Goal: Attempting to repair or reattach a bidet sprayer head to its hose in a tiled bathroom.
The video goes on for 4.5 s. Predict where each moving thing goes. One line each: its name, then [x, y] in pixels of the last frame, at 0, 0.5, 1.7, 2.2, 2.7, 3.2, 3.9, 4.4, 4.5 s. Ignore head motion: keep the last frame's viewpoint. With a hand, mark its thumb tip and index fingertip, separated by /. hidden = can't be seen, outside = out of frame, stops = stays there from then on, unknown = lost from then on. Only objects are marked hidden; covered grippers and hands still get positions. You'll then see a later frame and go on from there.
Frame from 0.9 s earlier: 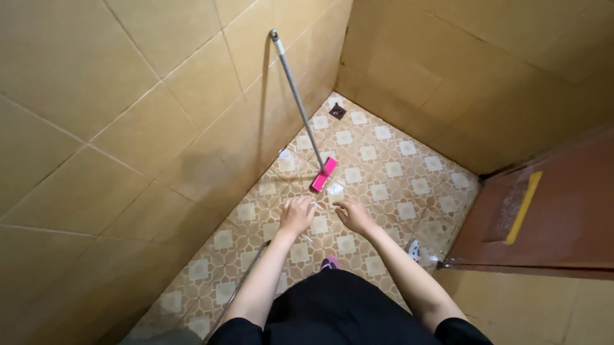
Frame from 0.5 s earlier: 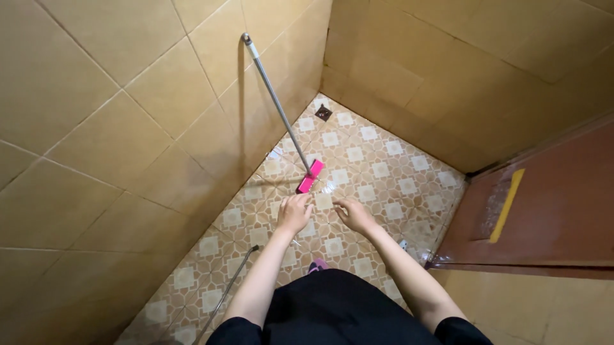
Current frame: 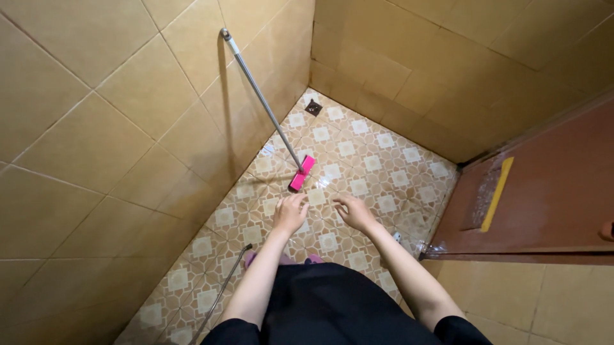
long-handled pink floor brush: [270, 113] [270, 113] [270, 113] [270, 113] [270, 113] [270, 113] [299, 99] [305, 98] [309, 102]
left hand: [308, 204]/[305, 194] [306, 200]/[303, 191] [288, 133]/[287, 123] [279, 111]/[278, 103] [282, 84]/[282, 76] [284, 79]/[282, 66] [292, 77]/[289, 56] [299, 77]/[299, 54] [303, 80]/[304, 57]
right hand: [335, 206]/[333, 200] [338, 201]/[336, 195] [323, 146]/[322, 140] [318, 134]/[316, 129] [317, 114]/[315, 108] [319, 104]/[317, 97] [324, 104]/[322, 97] [329, 108]/[326, 101] [329, 110]/[327, 103]

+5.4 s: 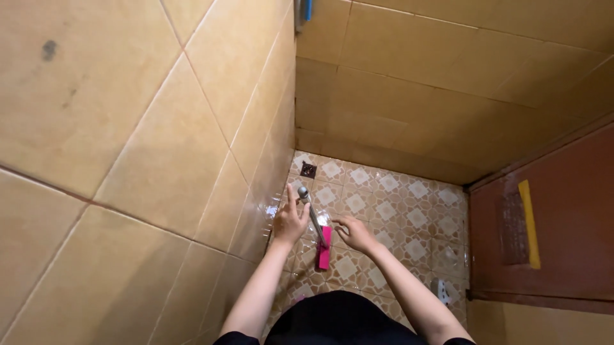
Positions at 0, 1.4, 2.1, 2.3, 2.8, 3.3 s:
long-handled pink floor brush: [315, 220] [323, 237] [319, 227] [314, 229] [323, 241] [323, 242]
left hand: [309, 204]/[286, 183] [331, 219]/[325, 207] [336, 229]/[326, 218] [331, 233]/[321, 222] [342, 256]/[337, 242] [340, 264]/[339, 250]
right hand: [336, 229]/[331, 220] [354, 253]/[352, 244] [359, 256]/[356, 246] [357, 258]/[353, 248] [355, 263]/[351, 253] [350, 269]/[346, 258]

